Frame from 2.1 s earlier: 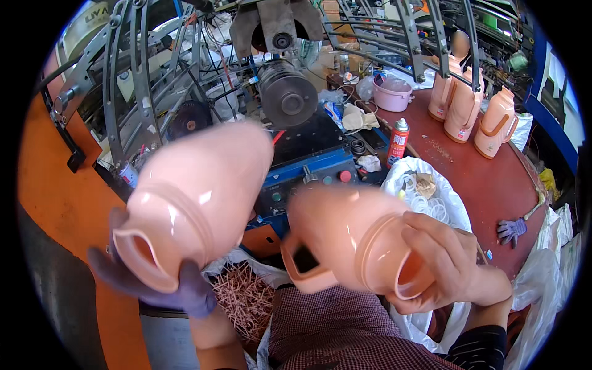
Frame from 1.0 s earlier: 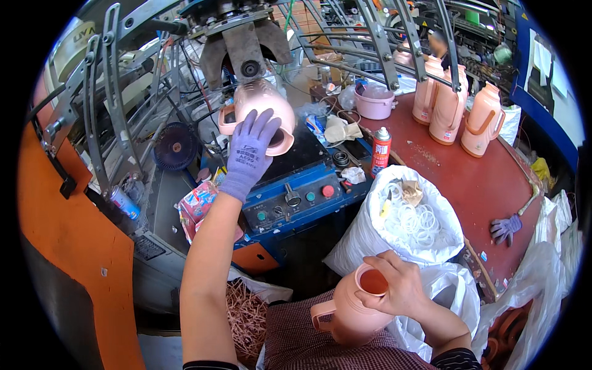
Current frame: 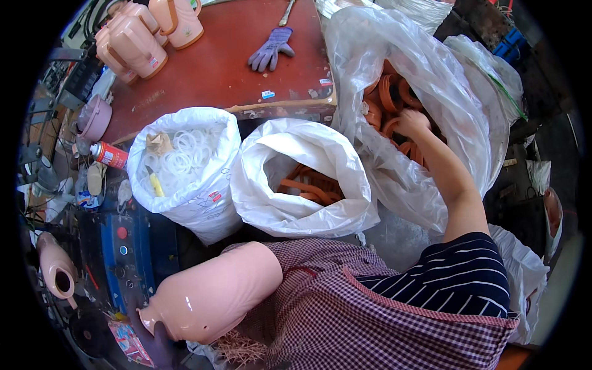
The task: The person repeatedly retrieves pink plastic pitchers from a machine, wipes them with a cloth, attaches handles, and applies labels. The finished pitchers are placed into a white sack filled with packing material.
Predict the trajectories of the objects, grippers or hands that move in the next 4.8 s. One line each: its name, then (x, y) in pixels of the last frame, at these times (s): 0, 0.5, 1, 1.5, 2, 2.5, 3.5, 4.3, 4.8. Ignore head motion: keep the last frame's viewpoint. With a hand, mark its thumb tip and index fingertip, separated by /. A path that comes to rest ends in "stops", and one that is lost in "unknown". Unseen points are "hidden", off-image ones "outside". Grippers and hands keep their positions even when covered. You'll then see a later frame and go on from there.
pink plastic pitcher: (213, 294) (217, 302) (197, 304) (213, 323) (206, 332) (215, 335) (201, 327) (199, 353) (225, 314)
orange round pitcher base: hidden hidden (287, 256) (241, 261) (176, 280) (240, 253) hidden hidden hidden
orange U-shaped handle: hidden hidden hidden hidden hidden hidden (234, 154) (122, 291) (139, 281)
left hand: (151, 317)/(131, 296) (178, 341)/(151, 320) (189, 366)/(184, 351) outside/(228, 357) outside/(231, 357) outside (188, 349)/(157, 340) (206, 361)/(176, 359) (194, 343)/(169, 336)
right hand: (395, 127)/(404, 120) (416, 121)/(421, 118) (241, 244)/(249, 247) (228, 257)/(235, 251) (191, 296)/(181, 279) (219, 244)/(227, 252) (217, 161)/(230, 153) (147, 289)/(164, 294) (171, 262)/(181, 283)

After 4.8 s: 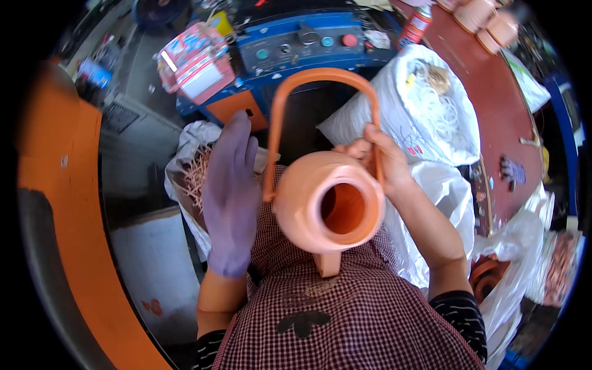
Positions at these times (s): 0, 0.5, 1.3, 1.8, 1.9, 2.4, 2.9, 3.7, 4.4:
pink plastic pitcher: (326, 202) (348, 207) (525, 99) (506, 69) (486, 24) stops
orange round pitcher base: hidden hidden hidden (483, 93) (483, 74) (483, 74) hidden hidden hidden
orange U-shaped handle: (324, 76) (326, 83) (507, 74) (517, 73) (512, 62) hidden hidden hidden hidden
left hand: (302, 184)/(273, 135) (297, 160)/(308, 149) (331, 127)/(335, 119) (283, 190)/(290, 191) (278, 188)/(284, 187) (184, 235)/(180, 236) (190, 300)/(185, 308) (232, 261)/(233, 266) (240, 262)/(241, 264)
right hand: (372, 125)/(355, 143) (383, 125)/(376, 148) (529, 147)/(527, 149) (515, 91)/(518, 92) (495, 90)/(501, 86) (344, 195)/(338, 191) (328, 181)/(327, 184) (344, 165)/(344, 166) (342, 167)/(341, 168)

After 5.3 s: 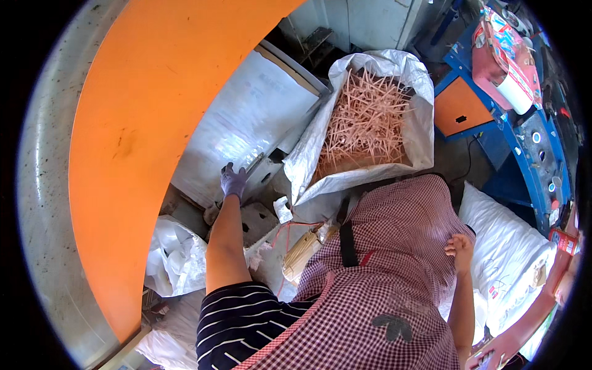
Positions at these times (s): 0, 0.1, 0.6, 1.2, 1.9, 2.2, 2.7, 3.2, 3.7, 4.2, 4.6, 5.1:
pink plastic pitcher: hidden hidden (222, 161) (212, 152) (314, 117) (439, 188) (442, 184) (451, 182) (460, 200) (465, 211) (463, 212) (475, 214)
left hand: (242, 169)/(229, 164) (242, 170)/(228, 163) (233, 180)/(220, 169) (206, 177)/(185, 169) (275, 134)/(268, 121) (400, 197)/(402, 175) (420, 216)/(427, 195) (430, 197)/(432, 175) (439, 222)/(445, 201) (443, 231)/(449, 212) (444, 213)/(451, 193) (456, 217)/(464, 196)
right hand: (457, 237)/(453, 236) (458, 237)/(454, 237) (458, 237)/(455, 237) (453, 242)/(451, 241) (518, 98)/(519, 89) (520, 115)/(522, 109) (501, 78)/(504, 70) (498, 84)/(503, 81) (495, 215)/(493, 219) (484, 215)/(484, 218) (521, 242)/(521, 242) (539, 277)/(538, 279)

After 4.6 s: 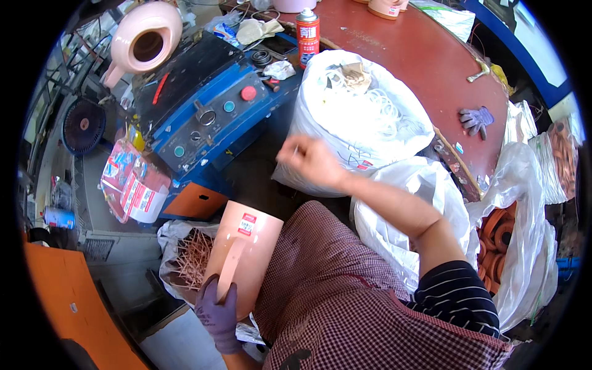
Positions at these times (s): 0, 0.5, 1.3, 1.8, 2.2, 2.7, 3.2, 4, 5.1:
pink plastic pitcher: (240, 257) (244, 241) (243, 243) (240, 246) (244, 245) (233, 253) (203, 282) (234, 278) (226, 326)
red and white label sticker: (247, 224) (259, 210) (251, 210) (250, 206) (260, 213) hidden hidden hidden hidden
crumpled beige cloth: (355, 77) (357, 65) (218, 261) (350, 47) (357, 63) stops
thin pink plastic sprue: hidden hidden hidden hidden hidden hidden (94, 276) hidden (196, 336)
left hand: (232, 287)/(217, 279) (240, 271)/(222, 263) (243, 274)/(228, 272) (231, 267)/(217, 262) (239, 276)/(223, 268) (176, 313)/(186, 296) (107, 294)/(103, 250) (142, 217)/(160, 202) (209, 310)/(205, 286)
right hand: (283, 158)/(287, 152) (365, 68)/(369, 67) (240, 269)/(234, 260) (357, 57)/(353, 51) (268, 201)/(268, 192) (292, 292)/(278, 282) (312, 264)/(298, 260) (263, 304)/(246, 232) outside/(213, 362)

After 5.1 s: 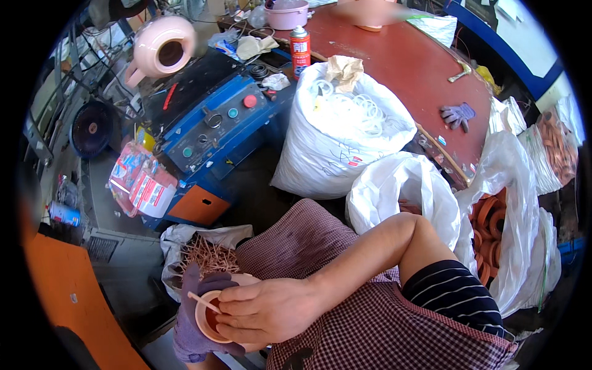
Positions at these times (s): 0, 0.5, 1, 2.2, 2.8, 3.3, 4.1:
pink plastic pitcher: (163, 46) (163, 46) (163, 46) (163, 46) (163, 46) (161, 41) (243, 146)
pink plastic pitcher: (231, 310) (220, 316) (145, 290) (243, 236) (103, 183) (166, 266) (73, 218)
left hand: (215, 293)/(211, 272) (187, 315)/(135, 283) (144, 291)/(81, 297) (279, 242)/(239, 217) unknown
right hand: (246, 339)/(219, 329) (256, 317)/(230, 321) (357, 111)/(364, 114) (280, 251)/(272, 248) (311, 180)/(299, 171) (193, 45)/(178, 26) (347, 167)/(294, 123)

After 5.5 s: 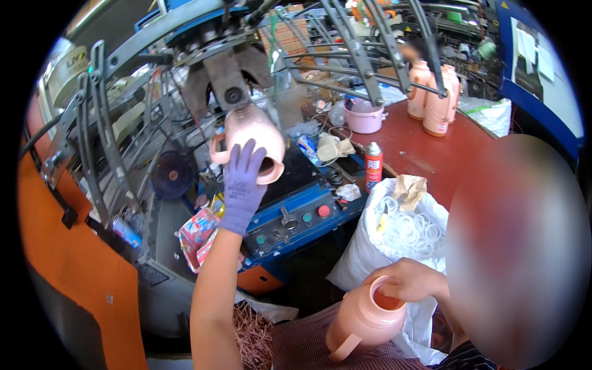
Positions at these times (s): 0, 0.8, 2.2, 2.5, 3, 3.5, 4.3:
pink plastic pitcher: (366, 316) (359, 321) (278, 320) (297, 329) (308, 325) (326, 329) (306, 330)
pink plastic pitcher: (253, 141) (261, 157) stops
orange round pitcher base: hidden hidden (360, 360) (346, 285) (357, 292) (407, 310) (382, 340)
left hand: (261, 174)/(262, 153) (367, 319)/(360, 259) (257, 355)/(235, 343) (262, 364)/(250, 350) (234, 357)/(235, 345) (236, 331)/(238, 319) (278, 336)/(246, 287)
right hand: (382, 289)/(367, 286) (489, 279)/(488, 277) outside/(358, 355) (353, 288)/(352, 281) (369, 311)/(361, 297) (404, 269)/(376, 270) (468, 293)/(465, 290)

